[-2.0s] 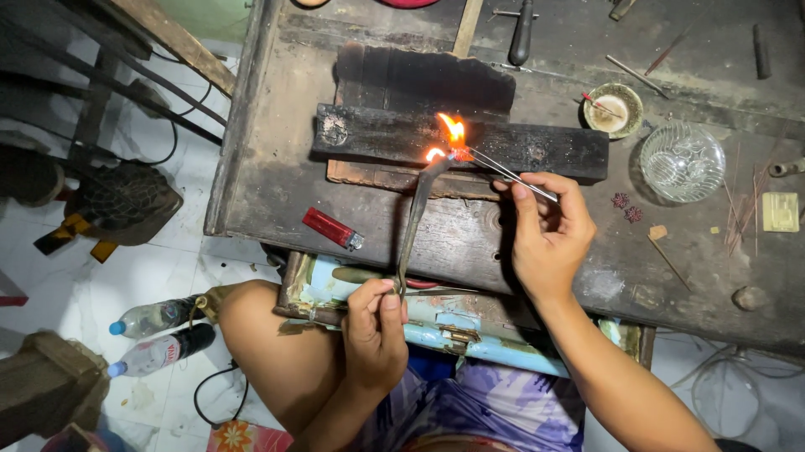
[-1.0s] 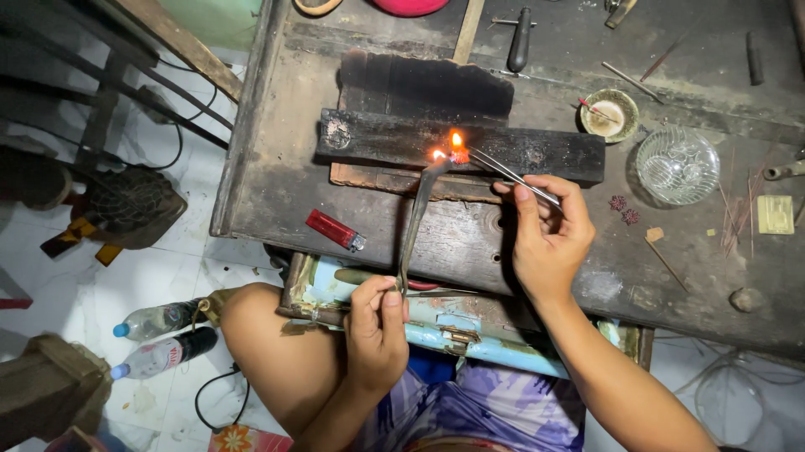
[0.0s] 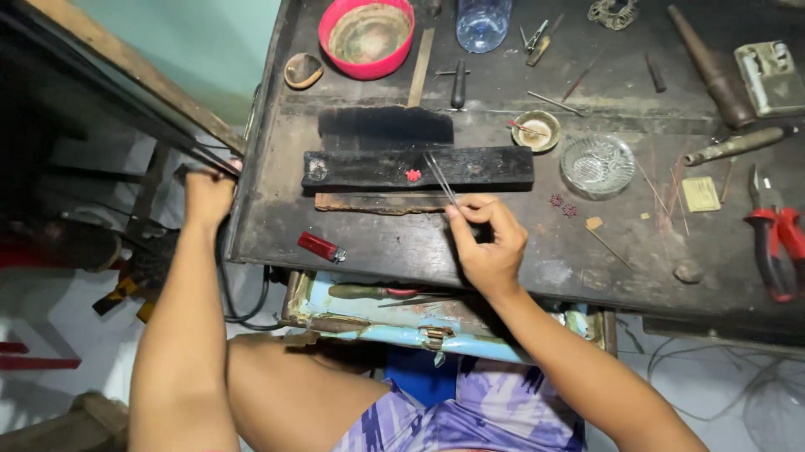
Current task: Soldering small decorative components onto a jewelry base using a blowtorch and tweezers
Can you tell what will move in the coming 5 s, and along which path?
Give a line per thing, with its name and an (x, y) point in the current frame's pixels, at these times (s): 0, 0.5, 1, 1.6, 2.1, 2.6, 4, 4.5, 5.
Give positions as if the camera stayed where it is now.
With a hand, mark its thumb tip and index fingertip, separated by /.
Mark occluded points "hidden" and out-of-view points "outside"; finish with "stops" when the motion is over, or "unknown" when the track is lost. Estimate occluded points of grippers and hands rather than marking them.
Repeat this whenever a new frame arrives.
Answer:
metal tweezers: (444, 183) (430, 225) (415, 198) (361, 161) (369, 166) (370, 169) (445, 244) stops
small flower-shaped jewelry piece: (413, 175) (413, 175) (413, 175) (413, 175) (410, 181) (408, 181) (424, 214) (427, 223) (423, 208)
left hand: (234, 170)/(238, 173) (368, 245)/(378, 246) (402, 212)/(414, 222) (339, 159)/(353, 158) (347, 161)/(360, 163) (341, 169)/(360, 164) (449, 254)/(444, 258) (449, 257)/(445, 260) (451, 256)/(450, 263)
right hand: (452, 207)/(466, 223) (433, 239)/(446, 256) (419, 247)/(427, 242) (408, 258)/(410, 257) (410, 256)/(412, 258) (410, 258)/(412, 259) (471, 273)/(445, 266) (472, 274)/(446, 270) (473, 286)/(446, 267)

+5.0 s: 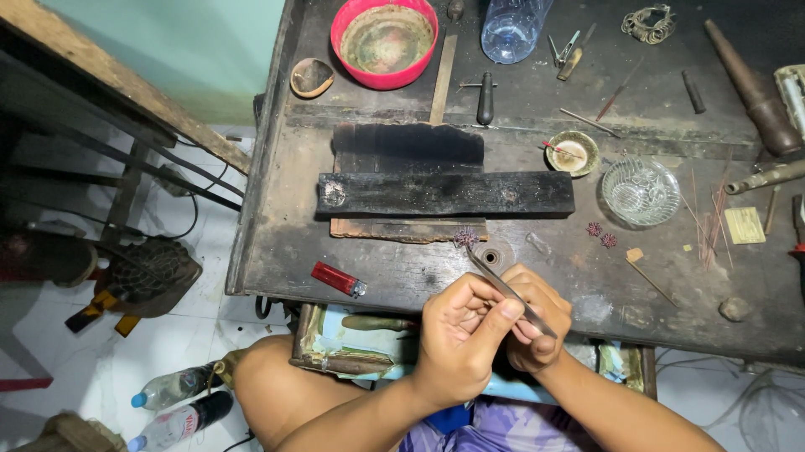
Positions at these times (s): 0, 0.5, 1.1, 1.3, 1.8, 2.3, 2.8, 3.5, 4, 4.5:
metal tweezers: (511, 294) (514, 301) (510, 295) (510, 300) (498, 292) (436, 231) (401, 169) (414, 172) (409, 169) (410, 203)
small flower-shaped jewelry piece: (465, 237) (473, 242) (474, 249) (479, 271) (465, 258) (428, 167) (442, 190) (442, 200) stops
left hand: (516, 305)/(511, 310) (518, 312)/(512, 318) (517, 309)/(508, 313) (514, 313)/(502, 312) (504, 304)/(494, 306) (442, 248)/(445, 249) (380, 151)/(389, 158) (397, 152)/(396, 173) (392, 153)/(389, 169) (397, 209)/(401, 200)
right hand: (547, 342)/(496, 307) (550, 349)/(493, 307) (539, 336)/(493, 306) (533, 322)/(497, 306) (524, 312)/(495, 309) (522, 316)/(488, 307) (514, 314)/(482, 306) (508, 308)/(482, 306) stops

